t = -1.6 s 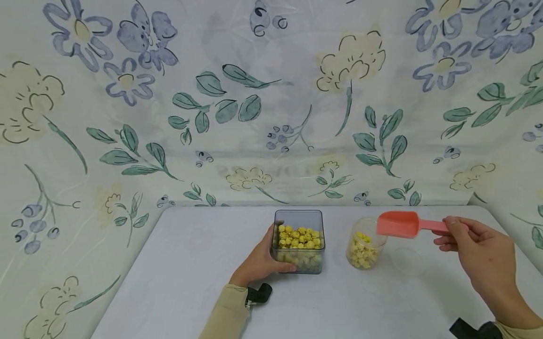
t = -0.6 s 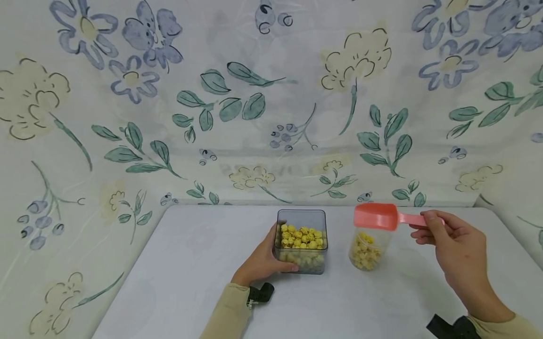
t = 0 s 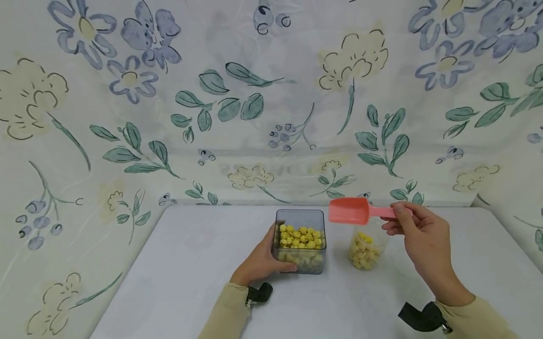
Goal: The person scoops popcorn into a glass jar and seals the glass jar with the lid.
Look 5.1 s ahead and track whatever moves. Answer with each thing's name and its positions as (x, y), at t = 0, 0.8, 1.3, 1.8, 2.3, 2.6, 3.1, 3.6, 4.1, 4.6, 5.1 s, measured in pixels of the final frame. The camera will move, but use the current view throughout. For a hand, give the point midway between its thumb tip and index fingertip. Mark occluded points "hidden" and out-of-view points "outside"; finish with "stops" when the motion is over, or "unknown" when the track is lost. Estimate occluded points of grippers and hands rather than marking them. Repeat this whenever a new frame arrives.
pink plastic scoop: (358, 211) (333, 213) (322, 218) (313, 220) (312, 222) (311, 224) (310, 226) (310, 228) (311, 230) (308, 233) (304, 235)
right hand: (376, 204) (345, 203) (323, 209) (300, 215) (291, 229) (291, 231) (295, 219) (293, 226) (295, 225) (296, 227) (292, 229)

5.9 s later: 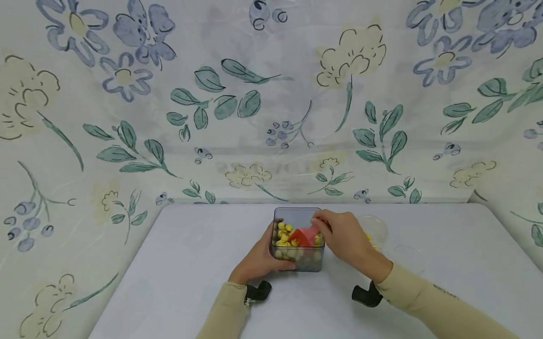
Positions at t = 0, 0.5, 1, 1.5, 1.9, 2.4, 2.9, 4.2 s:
right hand: (297, 221) (295, 221) (301, 214) (303, 214) (303, 216) (310, 216) (313, 215) (325, 222)

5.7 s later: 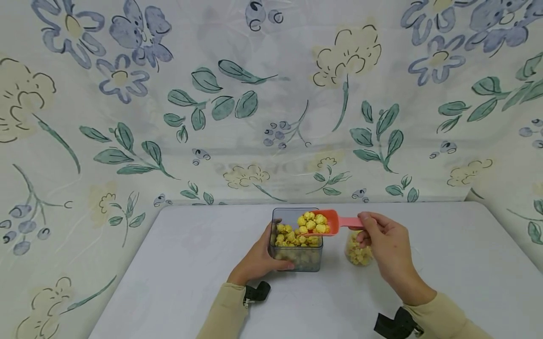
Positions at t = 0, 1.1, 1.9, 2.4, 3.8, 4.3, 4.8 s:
pink plastic scoop: (330, 222) (363, 221) (382, 221) (392, 223) (405, 225) stops
right hand: (344, 213) (378, 214) (398, 216) (410, 217) (425, 215) (426, 213) (427, 210)

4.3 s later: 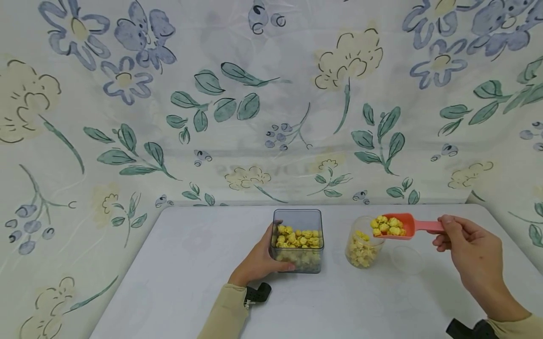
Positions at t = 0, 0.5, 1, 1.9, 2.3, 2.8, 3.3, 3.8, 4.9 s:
pink plastic scoop: (406, 225) (406, 225) (407, 223) (386, 218) (366, 216) (344, 213) (323, 217) (314, 219) (304, 228)
right hand: (427, 215) (428, 213) (426, 211) (408, 210) (387, 209) (361, 205) (335, 206) (318, 210) (292, 226)

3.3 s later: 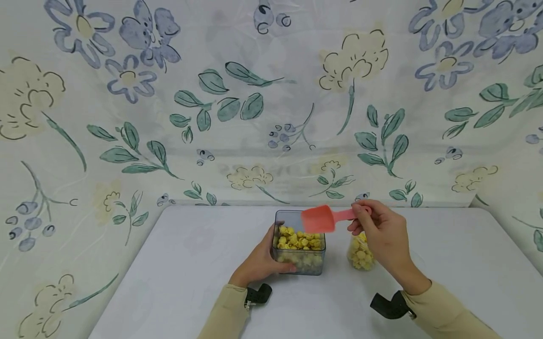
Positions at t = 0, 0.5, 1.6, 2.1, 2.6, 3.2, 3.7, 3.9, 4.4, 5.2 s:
pink plastic scoop: (326, 218) (317, 221) (306, 230) (304, 229) (302, 233) (308, 236) (309, 236) (309, 235) (307, 237) (304, 237)
right hand: (338, 207) (321, 212) (294, 227) (289, 231) (291, 235) (295, 231) (294, 230) (295, 229) (291, 232) (293, 225)

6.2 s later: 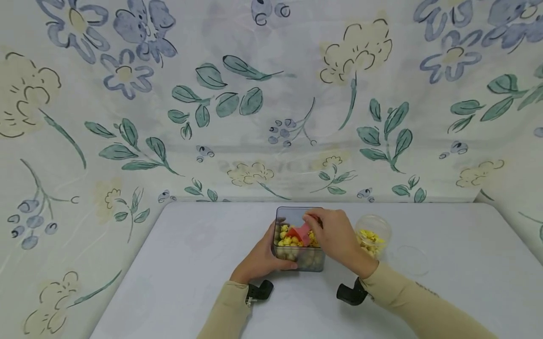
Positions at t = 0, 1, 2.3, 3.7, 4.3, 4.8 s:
right hand: (290, 218) (296, 215) (310, 213) (311, 215) (311, 216) (315, 215)

